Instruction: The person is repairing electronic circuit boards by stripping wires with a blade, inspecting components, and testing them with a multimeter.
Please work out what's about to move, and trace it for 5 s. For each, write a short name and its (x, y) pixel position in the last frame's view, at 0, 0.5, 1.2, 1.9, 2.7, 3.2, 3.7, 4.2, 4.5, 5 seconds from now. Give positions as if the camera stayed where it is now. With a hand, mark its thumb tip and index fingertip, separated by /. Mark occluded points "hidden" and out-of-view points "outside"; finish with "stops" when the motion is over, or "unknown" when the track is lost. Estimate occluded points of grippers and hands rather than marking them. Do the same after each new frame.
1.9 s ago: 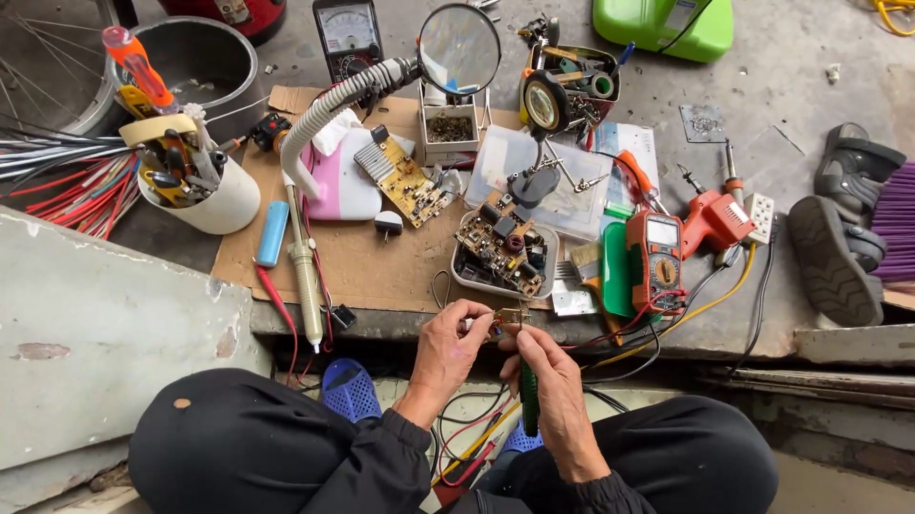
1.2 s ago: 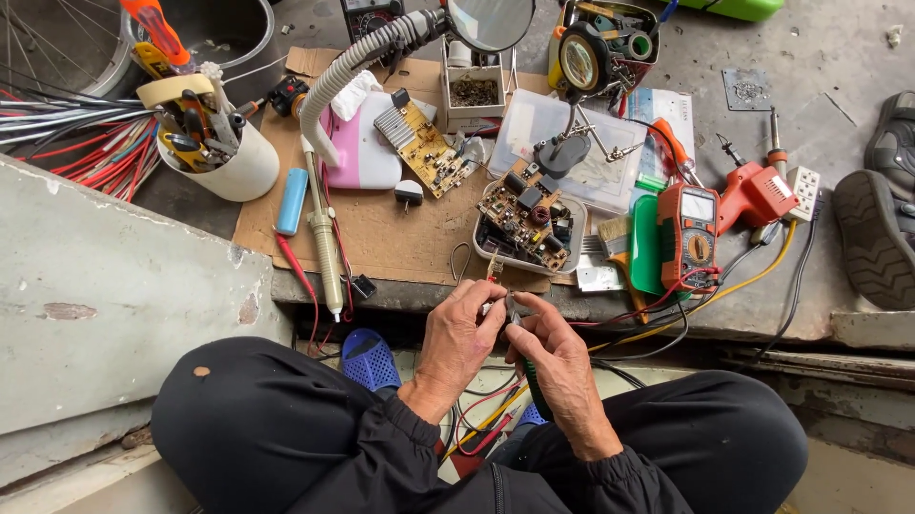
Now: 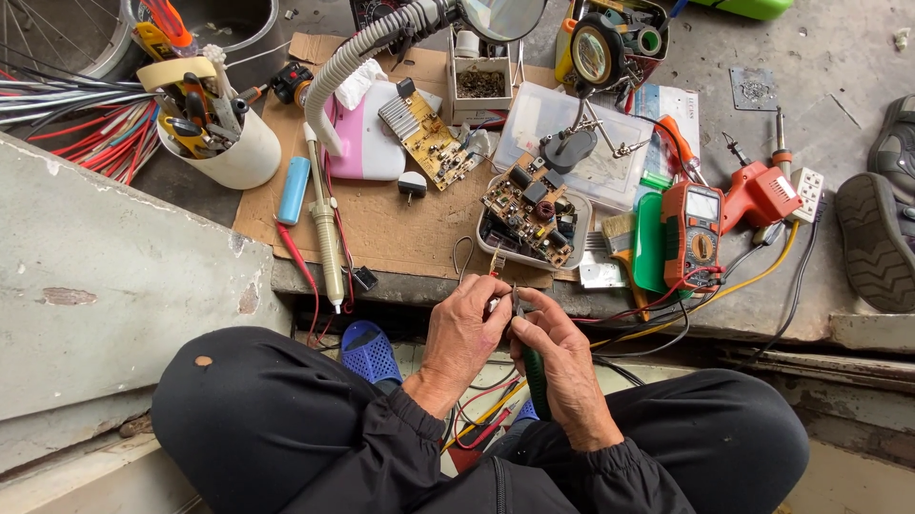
green utility knife: (532, 364) (532, 364) (536, 363) (542, 365) (541, 357) (558, 349) (549, 362) (539, 365) stops
long yellow display circuit board with ribbon cable: (495, 268) (495, 269) (515, 274) (533, 283) (528, 289) (530, 292) (522, 278) (517, 274) stops
right hand: (519, 327)/(516, 292) (521, 327)/(519, 290) (528, 326)/(525, 293) (529, 326)/(528, 291) (532, 325)/(533, 295) (562, 305)/(551, 279) (545, 316)/(537, 282) (525, 326)/(525, 291) stops

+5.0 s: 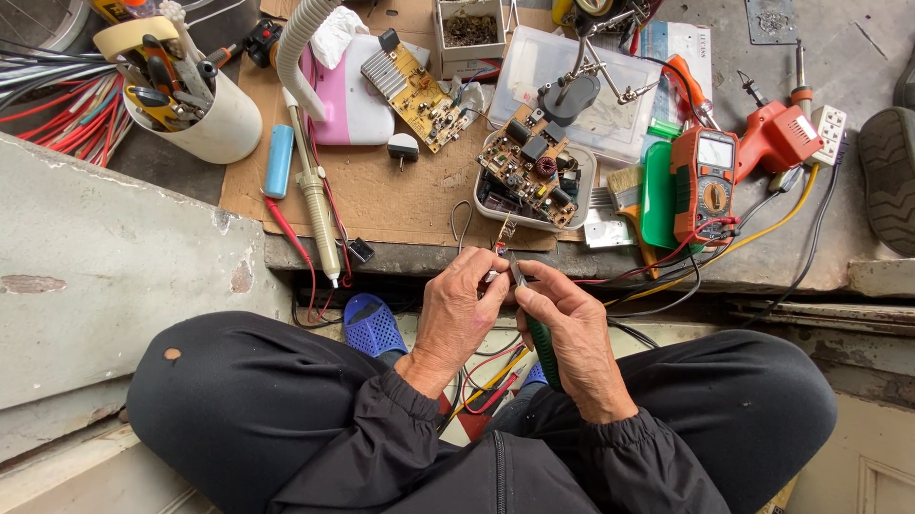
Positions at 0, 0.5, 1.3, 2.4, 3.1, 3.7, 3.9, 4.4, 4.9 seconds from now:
green utility knife: (538, 333) (538, 336) (538, 334) (540, 332) (548, 331) (559, 325) (557, 324) (559, 340) (564, 352)
long yellow display circuit board with ribbon cable: (503, 238) (508, 240) (504, 240) (514, 248) (523, 252) (507, 248) (498, 244) (515, 256) (533, 270)
left hand: (504, 275)/(505, 275) (510, 272)/(509, 278) (511, 272)/(513, 278) (509, 275)/(513, 281) (514, 275)/(517, 282) (513, 273)/(511, 277) (512, 274)/(511, 277) (534, 291)/(533, 292) (549, 307)/(550, 302)
right hand: (523, 291)/(520, 264) (532, 288)/(523, 264) (528, 297)/(525, 259) (526, 296)/(523, 267) (543, 288)/(535, 263) (561, 275)/(546, 252) (562, 275)/(542, 253) (553, 282)/(542, 284) (565, 291)/(544, 298)

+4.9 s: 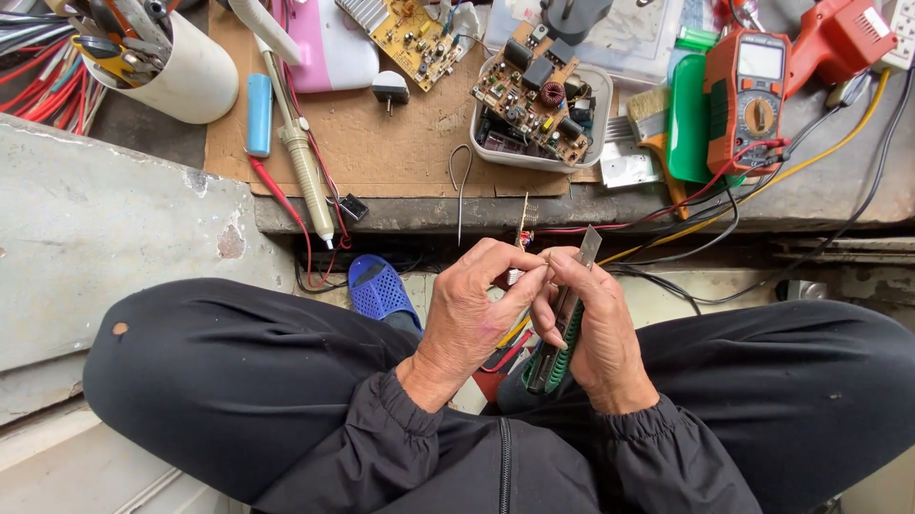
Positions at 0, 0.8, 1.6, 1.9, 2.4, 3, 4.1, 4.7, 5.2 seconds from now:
green utility knife: (562, 320) (559, 314) (554, 314) (553, 314) (552, 314) (563, 307) (522, 307) stops
long yellow display circuit board with ribbon cable: (523, 231) (526, 233) (512, 234) (512, 234) (508, 235) (513, 231) (468, 275) (463, 285) (466, 286)
left hand: (542, 272)/(542, 266) (530, 268)/(531, 262) (527, 271)/(527, 263) (527, 272)/(527, 264) (528, 272)/(526, 263) (513, 258)/(514, 250) (427, 210)/(429, 201) (412, 211)/(409, 202) (423, 215)/(416, 201)
right hand: (561, 253)/(539, 262) (546, 262)/(532, 259) (544, 264)/(529, 260) (547, 259)/(530, 262) (544, 257)/(530, 262) (559, 243)/(551, 245) (496, 249)/(492, 248) (489, 256)/(486, 258) (491, 256)/(490, 257)

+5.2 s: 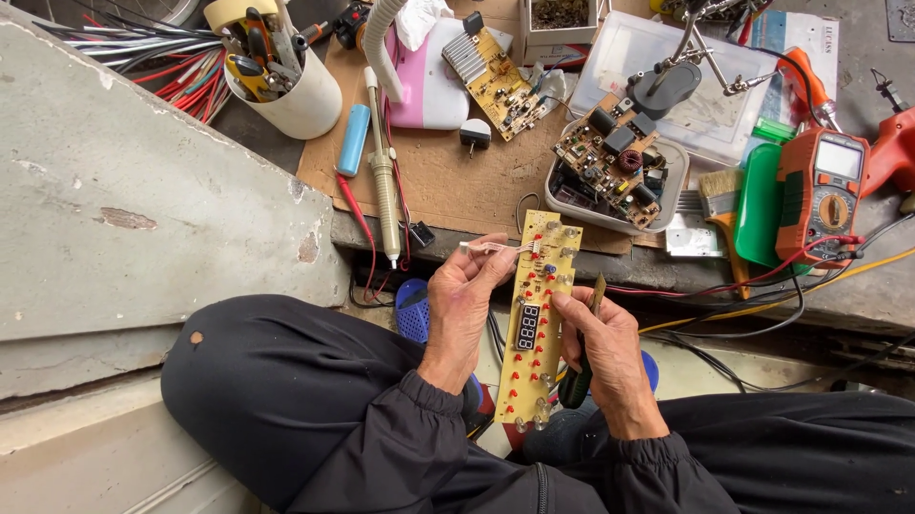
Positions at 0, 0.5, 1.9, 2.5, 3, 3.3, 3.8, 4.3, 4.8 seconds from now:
green utility knife: (582, 354) (580, 358) (577, 348) (578, 364) (576, 365) (577, 368) (576, 365) (577, 368) (601, 373)
long yellow display circuit board with ribbon cable: (536, 321) (533, 324) (537, 324) (533, 327) (530, 332) (531, 331) (532, 331) (533, 333) (562, 324)
left hand: (513, 250)/(505, 236) (517, 255)/(510, 250) (493, 251)/(492, 247) (487, 252)/(485, 244) (489, 253)/(489, 242) (489, 248)/(492, 237) (475, 248)/(495, 253) (476, 251)/(495, 251) (474, 259)/(498, 253)
right hand: (562, 297)/(558, 298) (558, 299)/(554, 301) (552, 296)/(545, 304) (550, 303)/(545, 307) (549, 304)/(545, 310) (551, 305)/(546, 310) (553, 305)/(548, 310) (554, 307)/(550, 312) (582, 304)/(576, 310)

